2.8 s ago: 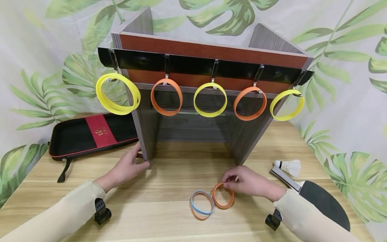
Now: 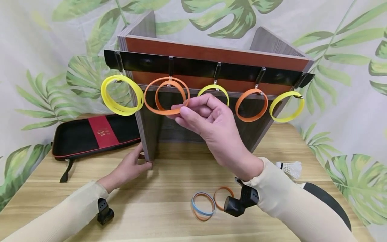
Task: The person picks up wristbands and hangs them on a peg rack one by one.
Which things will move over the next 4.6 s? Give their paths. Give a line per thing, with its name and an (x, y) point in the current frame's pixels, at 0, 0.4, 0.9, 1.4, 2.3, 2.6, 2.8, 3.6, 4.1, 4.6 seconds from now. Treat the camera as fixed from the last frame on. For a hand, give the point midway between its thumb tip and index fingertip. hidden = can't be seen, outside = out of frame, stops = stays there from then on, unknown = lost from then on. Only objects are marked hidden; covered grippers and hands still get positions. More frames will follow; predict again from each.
right hand: (178, 110) (176, 110) (174, 114) (174, 119) (183, 166) (202, 173) (209, 180) (219, 188) (220, 183) (220, 182)

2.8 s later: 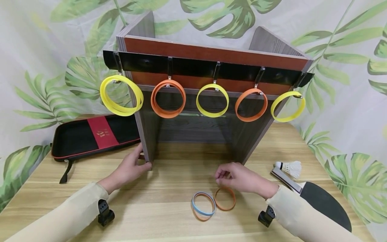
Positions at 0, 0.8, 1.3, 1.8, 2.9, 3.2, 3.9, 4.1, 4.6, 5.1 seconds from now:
orange wristband: (225, 199) (226, 199) (225, 194) (223, 192) (204, 162) (213, 131) (212, 98) (212, 100) stops
right hand: (209, 181) (219, 188) (220, 183) (220, 182) (213, 159) (223, 134) (221, 109) (218, 111) (216, 116) (204, 144)

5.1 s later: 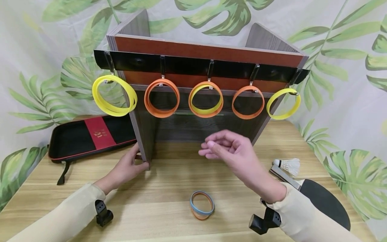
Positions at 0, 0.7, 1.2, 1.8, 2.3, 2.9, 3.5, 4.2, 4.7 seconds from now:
blue wristband: (203, 203) (203, 203) (202, 202) (204, 201) (205, 195) (211, 170) (241, 126) (249, 100) (246, 102)
right hand: (200, 144) (201, 190) (202, 194) (204, 191) (207, 187) (217, 166) (253, 128) (258, 107) (251, 114)

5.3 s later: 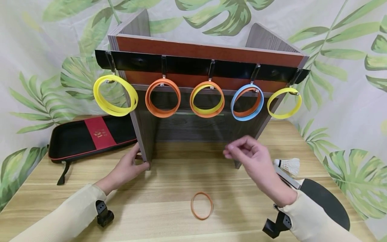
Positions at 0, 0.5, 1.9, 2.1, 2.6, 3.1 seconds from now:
orange wristband: (202, 206) (202, 206) (212, 194) (219, 178) (270, 119) (288, 98)
right hand: (221, 149) (199, 191) (213, 185) (222, 170) (278, 123) (292, 106)

